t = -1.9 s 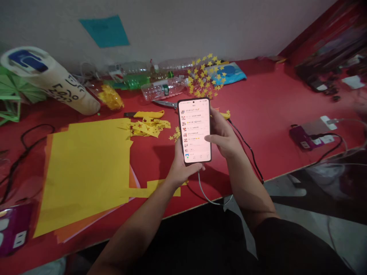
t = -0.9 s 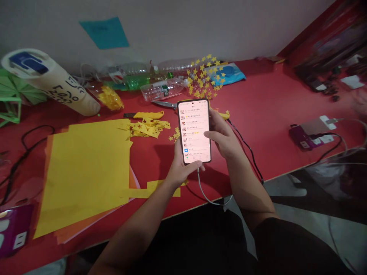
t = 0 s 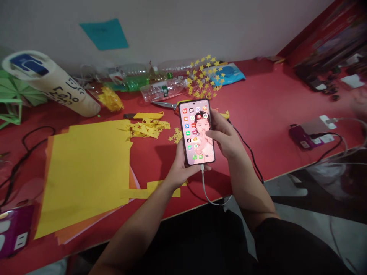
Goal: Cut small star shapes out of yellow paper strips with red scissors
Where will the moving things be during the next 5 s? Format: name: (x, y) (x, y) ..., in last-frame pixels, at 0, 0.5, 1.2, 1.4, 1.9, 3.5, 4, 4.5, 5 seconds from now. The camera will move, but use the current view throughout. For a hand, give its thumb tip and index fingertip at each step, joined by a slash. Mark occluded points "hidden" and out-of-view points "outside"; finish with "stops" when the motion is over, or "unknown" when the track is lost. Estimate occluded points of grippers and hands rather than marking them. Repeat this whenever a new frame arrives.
black smartphone: (197, 132) (201, 134) (200, 134) (203, 137) (227, 137) hidden (265, 134) (263, 135) (262, 136)
left hand: (204, 165)/(184, 133) (207, 166)/(193, 135) (208, 166)/(193, 135) (210, 164)/(192, 135) (160, 180)/(154, 153) (147, 198)/(146, 181) stops
right hand: (203, 133)/(197, 106) (202, 129)/(204, 110) (204, 131)/(201, 115) (207, 126)/(200, 119) (226, 124)/(224, 125) unknown

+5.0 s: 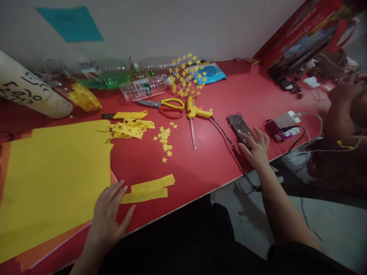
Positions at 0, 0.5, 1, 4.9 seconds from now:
yellow paper strip: (153, 183) (153, 183) (153, 183) (160, 177)
left hand: (132, 203)/(129, 184) (130, 203)/(127, 185) (130, 204)/(127, 186) (158, 181)/(160, 178)
right hand: (239, 143)/(242, 134) (252, 140)/(248, 135) (249, 145)/(244, 139) (175, 112)/(174, 110)

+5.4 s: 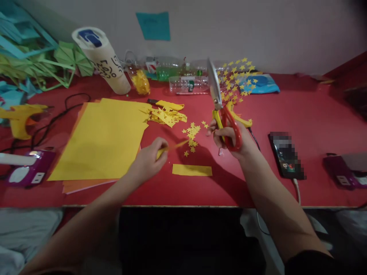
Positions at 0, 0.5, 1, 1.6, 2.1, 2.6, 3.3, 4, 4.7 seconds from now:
scissors with red and yellow handles: (219, 107) (232, 106) (243, 104) (244, 105) (228, 107) (216, 114) (213, 122) (196, 128) (179, 119)
yellow paper strip: (171, 147) (176, 148) (182, 123) (198, 119) (199, 133) (190, 141) (182, 122) (196, 147) (178, 133)
left hand: (167, 153)/(167, 152) (184, 144)/(184, 146) (188, 119)/(188, 120) (204, 119)/(202, 121) (199, 140)/(199, 136) (202, 138)/(199, 142) (187, 118)/(185, 123) (210, 133)/(207, 139) (183, 115)/(184, 120)
right hand: (216, 134)/(214, 125) (223, 130)/(224, 121) (232, 126)/(233, 118) (229, 123)/(233, 120) (210, 122)/(221, 123) (201, 130)/(212, 129) (203, 137)/(216, 138) (203, 144)/(200, 139) (282, 155)/(291, 144)

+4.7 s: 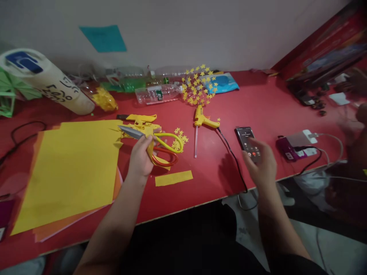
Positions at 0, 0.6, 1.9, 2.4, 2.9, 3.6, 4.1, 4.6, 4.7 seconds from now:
scissors with red and yellow handles: (150, 138) (149, 138) (147, 136) stops
yellow paper strip: (152, 151) (150, 150) (148, 148) stops
right hand: (243, 151)/(248, 140) (240, 152)/(258, 140) (243, 153)/(253, 143) (255, 154)/(252, 149) (238, 149)/(254, 140) (246, 142)/(247, 136) (241, 138)/(248, 127) (238, 142)/(252, 131) (227, 140)/(231, 131)

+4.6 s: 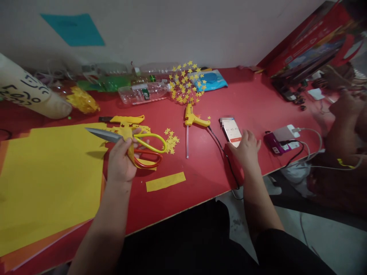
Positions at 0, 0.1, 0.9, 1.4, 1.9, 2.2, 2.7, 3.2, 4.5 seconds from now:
scissors with red and yellow handles: (127, 140) (129, 140) (171, 121) (171, 128) (166, 148) (164, 152) (163, 157) stops
yellow paper strip: (131, 153) (133, 154) (136, 157) (150, 166) (137, 156) (137, 153) (139, 157) (139, 157) (140, 159)
left hand: (133, 137)/(134, 143) (134, 137)/(136, 143) (145, 145)/(147, 151) (162, 152)/(162, 156) (138, 140)/(140, 147) (136, 142)/(139, 147) (135, 140)/(136, 149) stops
right hand: (228, 140)/(241, 129) (217, 139)/(221, 130) (162, 144)/(167, 142) (157, 144)/(170, 144) (157, 158)/(174, 159) (157, 163)/(175, 163) (154, 167)/(174, 167) (153, 168)/(173, 168) (153, 167)/(170, 169)

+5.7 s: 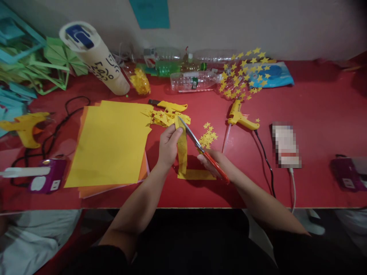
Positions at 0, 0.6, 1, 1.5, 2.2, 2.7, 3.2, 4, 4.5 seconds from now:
yellow paper strip: (182, 145) (182, 146) (182, 146) (180, 146) (185, 144) (184, 144) (186, 146) (196, 150) (200, 144)
right hand: (193, 156)/(206, 162) (193, 155)/(207, 163) (192, 155)/(206, 163) (192, 158)/(209, 162) (194, 158)/(209, 165) (194, 159)/(210, 164) (198, 166)/(214, 168) (199, 159)/(210, 160) (198, 163)/(209, 163)

